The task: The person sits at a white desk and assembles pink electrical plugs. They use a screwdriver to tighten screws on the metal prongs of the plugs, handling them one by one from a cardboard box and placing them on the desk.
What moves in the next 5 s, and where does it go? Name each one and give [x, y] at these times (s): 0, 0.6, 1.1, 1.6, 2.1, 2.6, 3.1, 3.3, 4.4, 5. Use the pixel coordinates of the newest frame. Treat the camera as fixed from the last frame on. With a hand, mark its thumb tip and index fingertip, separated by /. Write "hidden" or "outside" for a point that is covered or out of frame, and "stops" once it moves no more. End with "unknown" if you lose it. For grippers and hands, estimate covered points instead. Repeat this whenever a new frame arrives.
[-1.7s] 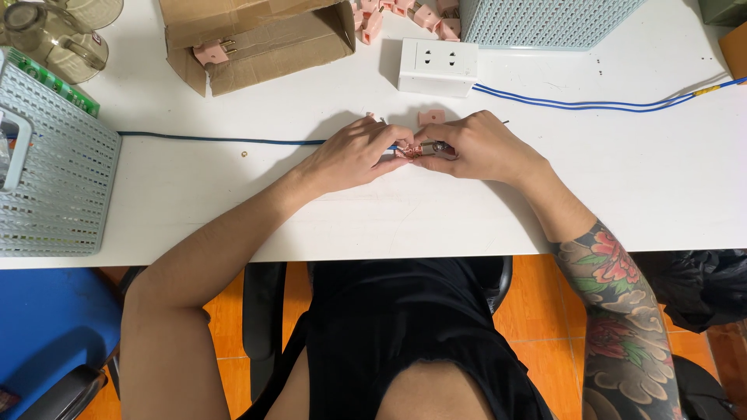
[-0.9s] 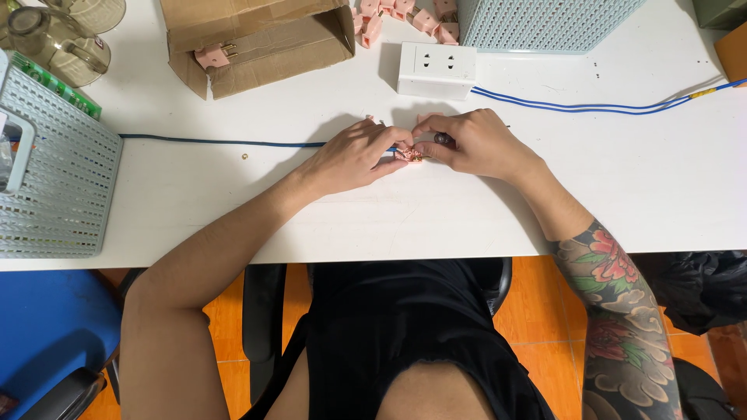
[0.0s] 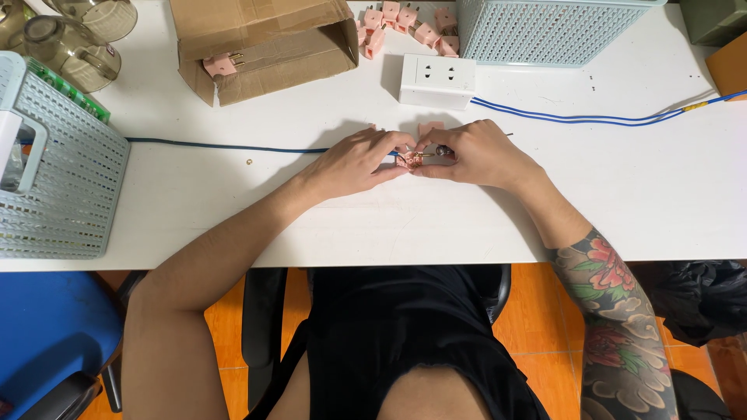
left hand: [406, 171]/[412, 143] [399, 156]/[403, 157] [394, 154]/[403, 157] [401, 166]/[404, 156] [406, 163]/[407, 155] [403, 157]/[407, 155] [402, 156]/[406, 158] [400, 155]/[405, 158] [393, 152]/[401, 159] [389, 152]/[401, 157]
right hand: [417, 172]/[422, 149] [417, 170]/[422, 149] [417, 171]/[423, 151] [417, 170]/[422, 149] [413, 156]/[423, 147] [411, 170]/[421, 148] [414, 171]/[422, 153] [415, 170]/[423, 152] [415, 155]/[422, 147] [411, 165]/[422, 151]

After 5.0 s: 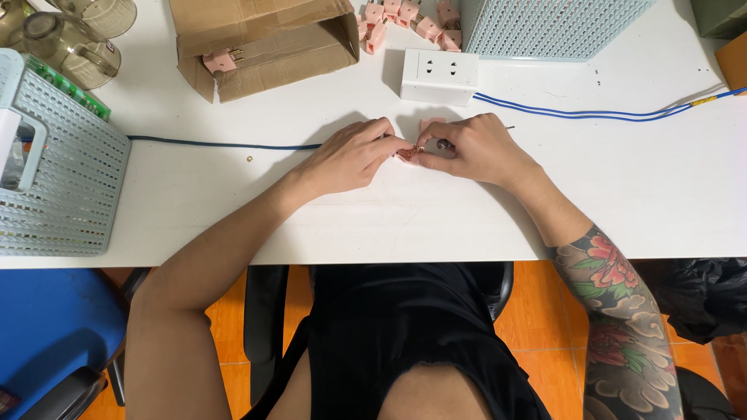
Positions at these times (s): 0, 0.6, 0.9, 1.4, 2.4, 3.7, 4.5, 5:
dark blue cable: [261, 146] [260, 146] [249, 149] stops
left hand: [390, 149]/[402, 153] [379, 141]/[394, 141] [353, 120]/[374, 114] [339, 107]/[348, 107] [369, 137]/[368, 121] [376, 141]/[371, 128] stops

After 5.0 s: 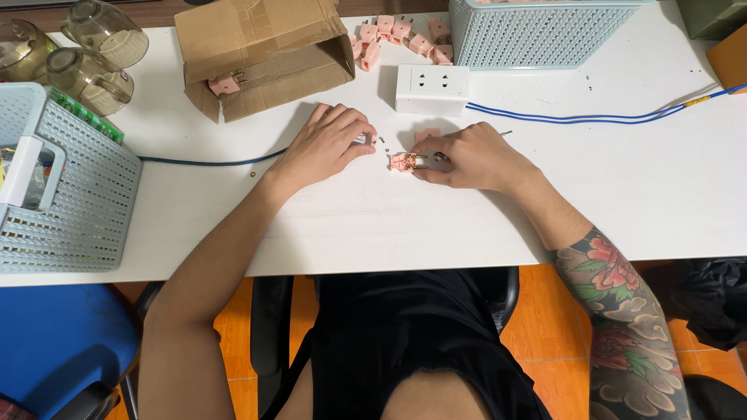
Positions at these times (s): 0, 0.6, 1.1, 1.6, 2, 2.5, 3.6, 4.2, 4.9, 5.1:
clear-handled screwdriver: [441, 157] [440, 157] [438, 157] [437, 157] [437, 157] [437, 157] [436, 158] [436, 152] [448, 111] [450, 105]
small pink plastic clamp: [373, 140] [374, 140] [374, 141] [373, 141] [374, 141] [378, 140] [402, 156] stops
left hand: [373, 150]/[368, 138] [376, 151]/[369, 139] [377, 151]/[370, 138] [377, 151]/[370, 138] [379, 152]/[373, 138] [380, 151]/[374, 134] [405, 166]/[399, 151] [401, 167]/[398, 154] [404, 163]/[394, 160] [405, 166]/[391, 164]
right hand: [418, 174]/[418, 152] [415, 173]/[417, 152] [413, 171]/[416, 153] [413, 171]/[416, 151] [412, 170]/[416, 151] [413, 170]/[416, 151] [414, 169]/[419, 154] [412, 162]/[412, 147] [437, 118]/[433, 103] [441, 113]/[444, 93]

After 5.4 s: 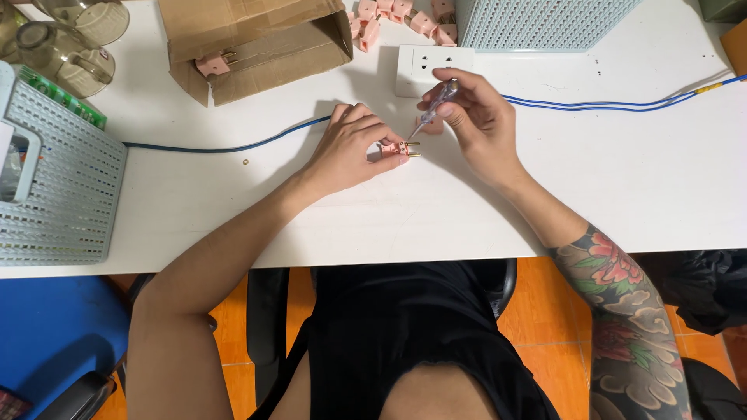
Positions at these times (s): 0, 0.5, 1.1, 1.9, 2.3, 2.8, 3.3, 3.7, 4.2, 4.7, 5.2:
clear-handled screwdriver: [432, 110] [429, 114] [427, 117] [427, 117] [426, 119] [427, 120] [426, 122] [426, 126] [420, 131] stops
right hand: [440, 106]/[437, 76] [434, 115]/[432, 85] [428, 118]/[424, 88] [426, 120]/[425, 89] [425, 122]/[423, 90] [429, 121]/[423, 90] [423, 127]/[420, 97] [418, 135]/[422, 109] [424, 132]/[409, 111] [417, 131]/[404, 112] [410, 136]/[406, 115]

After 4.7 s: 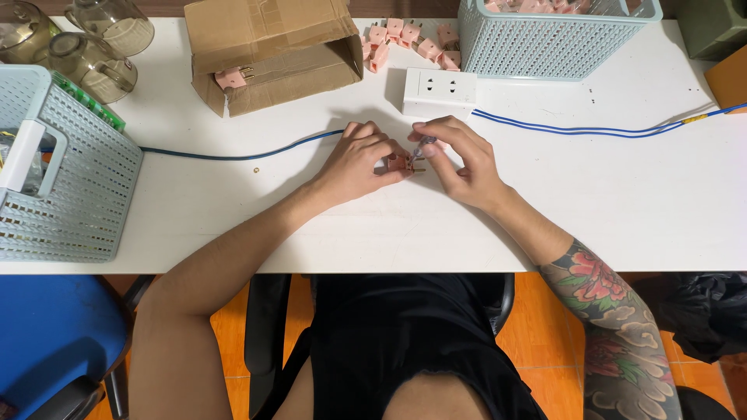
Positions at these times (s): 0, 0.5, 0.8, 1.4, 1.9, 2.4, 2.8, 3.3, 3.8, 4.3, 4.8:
pink plug body with metal prongs: [400, 165] [400, 164] [399, 164] [400, 164] [404, 163] [380, 128] [396, 142] stops
clear-handled screwdriver: [423, 146] [427, 144] [424, 145] [427, 136] [450, 117] [451, 138] [441, 149] [436, 155] stops
pink plug cover: hidden hidden hidden hidden [429, 142] [427, 140] [409, 132] [402, 137] stops
small pink plastic clamp: [409, 165] [408, 164] [407, 164] [408, 164] [411, 163] [385, 129] hidden hidden hidden hidden hidden
left hand: [410, 176]/[403, 160] [409, 175]/[402, 162] [409, 175]/[402, 160] [409, 176]/[400, 160] [406, 175]/[410, 154] [378, 124]/[379, 115] [391, 135]/[400, 124] [386, 130]/[404, 124] [398, 139]/[404, 124] [403, 151]/[402, 124] [399, 141]/[399, 123]
right hand: [423, 146]/[412, 128] [417, 150]/[413, 131] [419, 147]/[413, 130] [431, 135]/[426, 120] [431, 122]/[430, 98] [433, 152]/[437, 135] [412, 149]/[415, 128] [409, 151]/[409, 132] [406, 153]/[405, 130] [407, 153]/[408, 125] [405, 151]/[401, 121]

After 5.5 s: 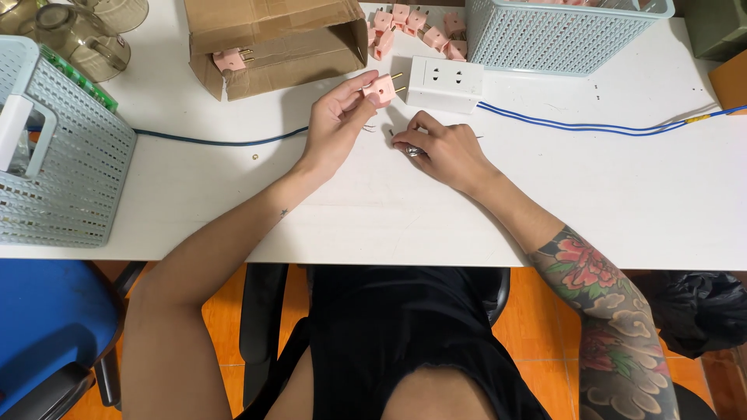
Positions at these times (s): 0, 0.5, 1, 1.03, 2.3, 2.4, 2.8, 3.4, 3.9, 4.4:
pink plug body with metal prongs: [382, 91] [398, 112] [396, 124] [396, 124] [392, 110] [394, 112] [399, 114] [384, 93] [403, 115] [405, 108]
clear-handled screwdriver: [416, 150] [432, 137] [432, 132] [432, 132] [423, 136] [417, 137] [412, 139] [405, 141] [431, 136] [437, 134]
pink plug cover: [379, 90] [397, 110] [395, 121] [395, 121] [391, 114] [393, 115] [399, 118] [383, 97] [403, 116] [404, 111]
left hand: [376, 95]/[378, 74] [394, 117]/[398, 94] [400, 131]/[405, 107] [400, 131]/[405, 107] [391, 120]/[391, 97] [392, 122]/[391, 99] [399, 127]/[398, 112] [378, 103]/[380, 81] [404, 128]/[412, 115] [405, 121]/[413, 111]
right hand: [404, 146]/[396, 140] [412, 132]/[411, 124] [411, 131]/[413, 126] [410, 131]/[412, 125] [411, 133]/[407, 124] [403, 132]/[404, 129] [400, 137]/[402, 134] [390, 141]/[390, 136] [413, 128]/[410, 124] [418, 121]/[414, 120]

